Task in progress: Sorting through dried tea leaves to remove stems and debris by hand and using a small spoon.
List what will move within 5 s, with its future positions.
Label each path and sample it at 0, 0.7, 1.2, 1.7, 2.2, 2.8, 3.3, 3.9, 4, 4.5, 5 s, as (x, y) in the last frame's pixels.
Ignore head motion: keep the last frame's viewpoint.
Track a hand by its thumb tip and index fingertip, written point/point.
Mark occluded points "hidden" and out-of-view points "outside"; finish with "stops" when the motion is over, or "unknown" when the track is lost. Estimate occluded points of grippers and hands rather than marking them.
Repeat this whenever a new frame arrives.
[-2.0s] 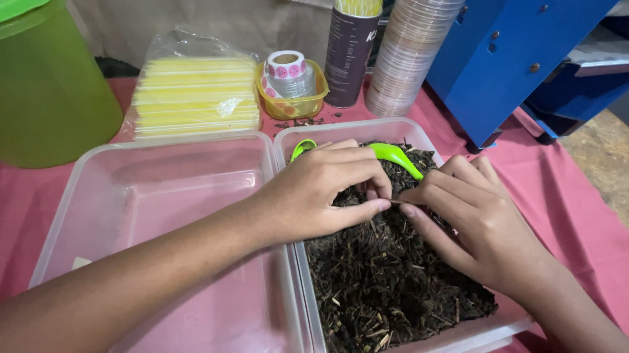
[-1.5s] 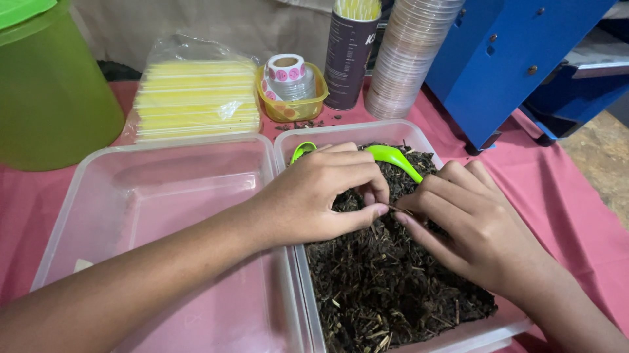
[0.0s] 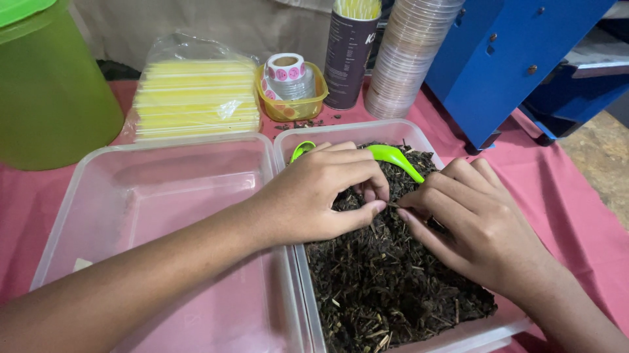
thin brown tea stem: (393, 205) (394, 208) (392, 210) (396, 208) (394, 208) (392, 210) (390, 210) (282, 229) (254, 229) (211, 241) (211, 241)
left hand: (382, 205)/(380, 202) (384, 207)/(379, 205) (387, 215)/(381, 207) (386, 208)/(379, 207) (386, 207)/(377, 206) (382, 207)/(378, 206) (378, 210)/(376, 207) (278, 231)/(259, 225) (241, 243)/(229, 235) (186, 245)/(180, 241) (331, 222)/(325, 217)
right hand: (401, 218)/(403, 208) (401, 222)/(397, 211) (398, 220)/(401, 213) (399, 222)/(400, 210) (401, 220)/(406, 208) (401, 220)/(398, 207) (400, 220)/(399, 206) (296, 234)/(294, 210) (263, 235)/(275, 215) (221, 227)/(229, 213) (355, 183)/(359, 179)

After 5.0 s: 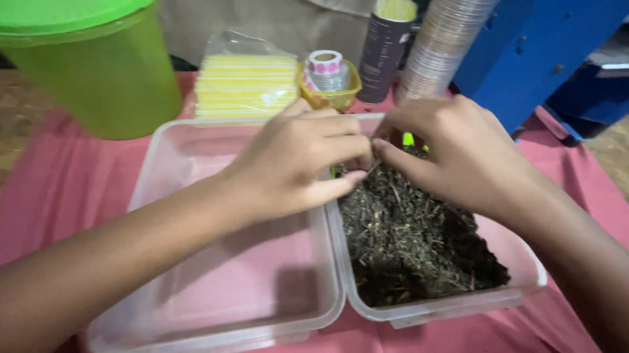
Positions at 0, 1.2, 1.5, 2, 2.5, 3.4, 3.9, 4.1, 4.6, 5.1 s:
green plastic spoon: (409, 140) (409, 140) (409, 140) (409, 140) (409, 140) (409, 140) (409, 140) (409, 140) (409, 140) (424, 147)
left hand: (362, 176)/(358, 169) (399, 161)/(402, 157) (409, 174)/(406, 162) (402, 160)/(396, 157) (402, 151)/(400, 151) (399, 146)/(388, 154) (400, 156)/(397, 157) (401, 162)/(398, 157) (401, 168)/(401, 165) (399, 168)/(398, 167)
right hand: (383, 147)/(386, 146) (409, 194)/(401, 192) (410, 180)/(419, 184) (416, 170)/(414, 169) (412, 175)/(413, 165) (441, 171)/(439, 161) (420, 176)/(415, 170) (418, 175)/(419, 169) (420, 175)/(422, 167) (432, 168)/(439, 157)

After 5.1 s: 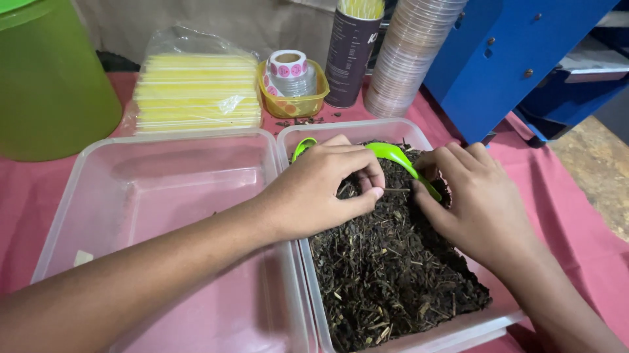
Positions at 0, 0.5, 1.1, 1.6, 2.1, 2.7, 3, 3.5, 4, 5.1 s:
green plastic spoon: (405, 162) (416, 151) (405, 160) (406, 157) (399, 199) (410, 215) (410, 228) (397, 238) (391, 219) (401, 190)
light brown tea stem: (395, 190) (390, 170) (378, 152) (370, 144) (367, 135) (368, 136) (367, 137) stops
left hand: (379, 194)/(377, 193) (372, 174)/(372, 178) (363, 159)/(363, 164) (359, 150)/(359, 159) (354, 146)/(355, 155) (355, 146)/(354, 155) (355, 147)/(358, 156) stops
right hand: (415, 186)/(421, 174) (434, 167)/(427, 154) (450, 198)/(436, 179) (434, 173)/(420, 158) (418, 193)/(408, 190) (417, 216)/(411, 209) (426, 227)/(399, 211) (396, 243)/(394, 233) (394, 227)/(404, 221) (404, 192)/(420, 190)

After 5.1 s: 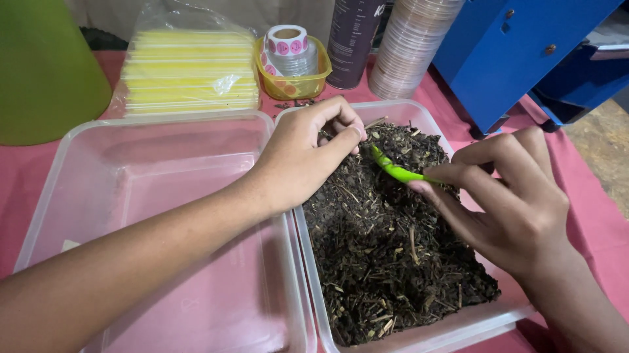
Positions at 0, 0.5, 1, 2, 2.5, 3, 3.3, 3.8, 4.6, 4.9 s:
green plastic spoon: (409, 176) (429, 158) (444, 144) (407, 187) (429, 185) (443, 154) (446, 148) (440, 127) (435, 145) (421, 153)
left hand: (360, 131)/(361, 143) (360, 133)/(360, 144) (360, 133)/(359, 144) (359, 135)/(359, 146) (362, 134)/(361, 146) (361, 133)/(360, 143) (359, 133)/(359, 141) (354, 126)/(353, 132) (362, 141)/(354, 136) (362, 142)/(355, 139)
right hand: (412, 178)/(429, 176) (434, 156)/(455, 153) (450, 136)/(475, 139) (416, 185)/(446, 197) (426, 172)/(443, 200) (461, 139)/(466, 171) (466, 135)/(468, 160) (482, 134)/(470, 130) (461, 166)/(459, 164) (448, 175)/(456, 180)

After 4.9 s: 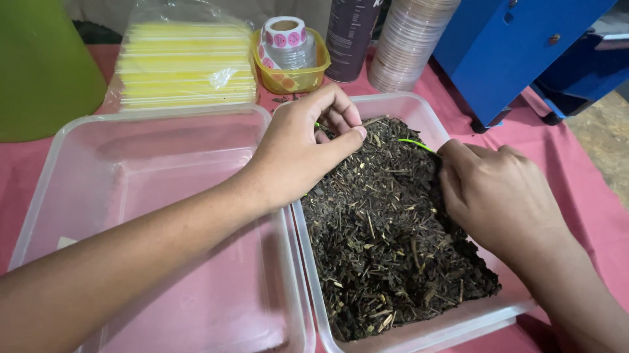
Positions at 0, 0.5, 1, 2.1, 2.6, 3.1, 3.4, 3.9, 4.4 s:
green plastic spoon: (423, 146) (436, 161) (439, 159) (439, 127) (421, 153) (445, 114) (419, 121) (405, 133) (408, 140)
light brown tea stem: (372, 121) (372, 114) (371, 112) (363, 102) (373, 142) (388, 134) (397, 155) (397, 165) (377, 114)
left hand: (362, 135)/(355, 131) (359, 125)/(357, 131) (359, 127)/(355, 125) (349, 118)/(349, 120) (365, 146)/(360, 139) (371, 139)/(373, 154) (380, 162)/(374, 163) (381, 172)/(377, 166) (366, 116)/(364, 137)
right hand: (449, 168)/(458, 173) (455, 162)/(450, 178) (459, 158)/(442, 165) (464, 138)/(463, 134) (437, 164)/(441, 162) (464, 146)/(450, 124) (439, 160)/(423, 125) (432, 156)/(409, 136) (440, 154)/(412, 139)

